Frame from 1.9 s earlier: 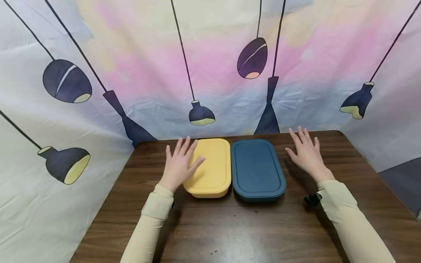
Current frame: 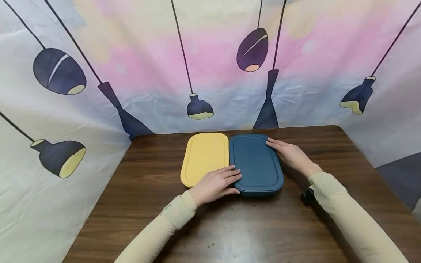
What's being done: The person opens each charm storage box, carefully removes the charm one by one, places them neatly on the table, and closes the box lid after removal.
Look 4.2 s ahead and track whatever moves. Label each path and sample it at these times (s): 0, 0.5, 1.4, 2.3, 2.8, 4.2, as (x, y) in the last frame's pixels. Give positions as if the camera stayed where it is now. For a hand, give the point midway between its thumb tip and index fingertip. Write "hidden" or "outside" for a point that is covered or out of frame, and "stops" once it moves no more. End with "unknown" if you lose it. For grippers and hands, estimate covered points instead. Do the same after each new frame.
dark blue box lid: (255, 162) (256, 162) (257, 153) (267, 136) (277, 122) (303, 99)
left hand: (236, 185) (235, 184) (231, 169) (235, 140) (240, 117) (268, 123)
right hand: (266, 147) (267, 148) (268, 142) (285, 131) (299, 127) (321, 118)

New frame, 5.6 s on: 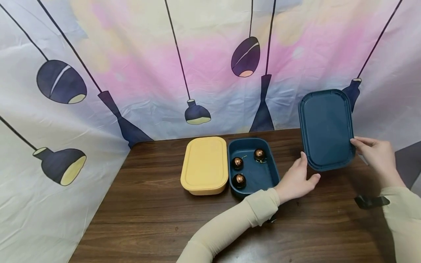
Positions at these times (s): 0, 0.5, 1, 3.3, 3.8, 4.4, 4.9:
dark blue box lid: (327, 130) (329, 143) (329, 149) (332, 164) stops
left hand: (308, 163) (314, 173) (315, 176) (322, 191) (321, 191) (320, 191) (299, 187)
right hand: (350, 138) (354, 149) (357, 157) unknown

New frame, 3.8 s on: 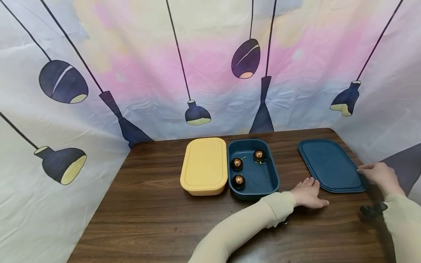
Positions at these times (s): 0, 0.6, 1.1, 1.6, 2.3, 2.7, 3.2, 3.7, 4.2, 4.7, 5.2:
shiny copper ball charm: (237, 164) (237, 164) (237, 164) (237, 164) (237, 164) (237, 164) (237, 164) (237, 164) (232, 162) (232, 161) (237, 150)
left hand: (320, 192) (319, 193) (298, 188) (250, 175) (228, 179) (228, 181) (229, 182) (229, 182) (224, 180) stops

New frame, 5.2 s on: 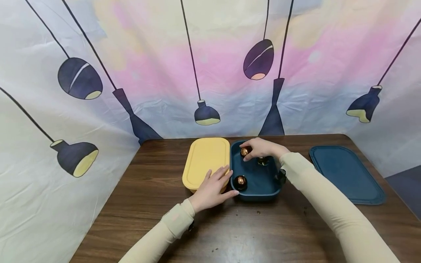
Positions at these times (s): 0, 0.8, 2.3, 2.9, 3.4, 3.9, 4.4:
shiny copper ball charm: (245, 152) (264, 138) (283, 151) (281, 158) (280, 157) stops
right hand: (236, 153) (255, 138) (274, 152) (273, 158) (273, 155) (271, 155) (270, 149)

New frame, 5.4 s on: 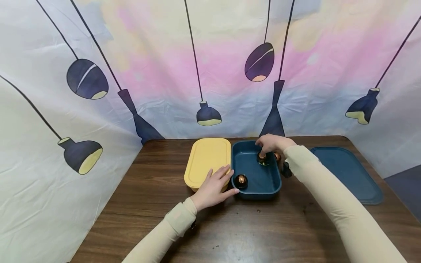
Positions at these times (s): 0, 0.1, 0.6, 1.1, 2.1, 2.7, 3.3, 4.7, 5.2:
shiny copper ball charm: (262, 157) (263, 157) (257, 158) (255, 157) (266, 136) (284, 135) (290, 140) (285, 151) (283, 152)
right hand: (252, 150) (252, 152) (251, 160) (249, 158) (261, 137) (278, 136) (284, 142) (281, 151) (279, 151)

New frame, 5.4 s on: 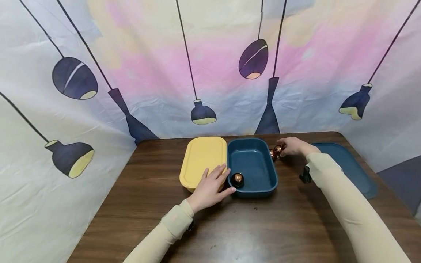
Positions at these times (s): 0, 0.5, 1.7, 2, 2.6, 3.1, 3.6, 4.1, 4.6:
shiny copper ball charm: (237, 179) (237, 179) (237, 179) (237, 179) (238, 178) (238, 179) (240, 171) (247, 154) (268, 135)
right hand: (273, 148) (267, 138) (234, 162) (231, 171) (231, 180) (231, 179) (234, 170) (241, 154) (263, 134)

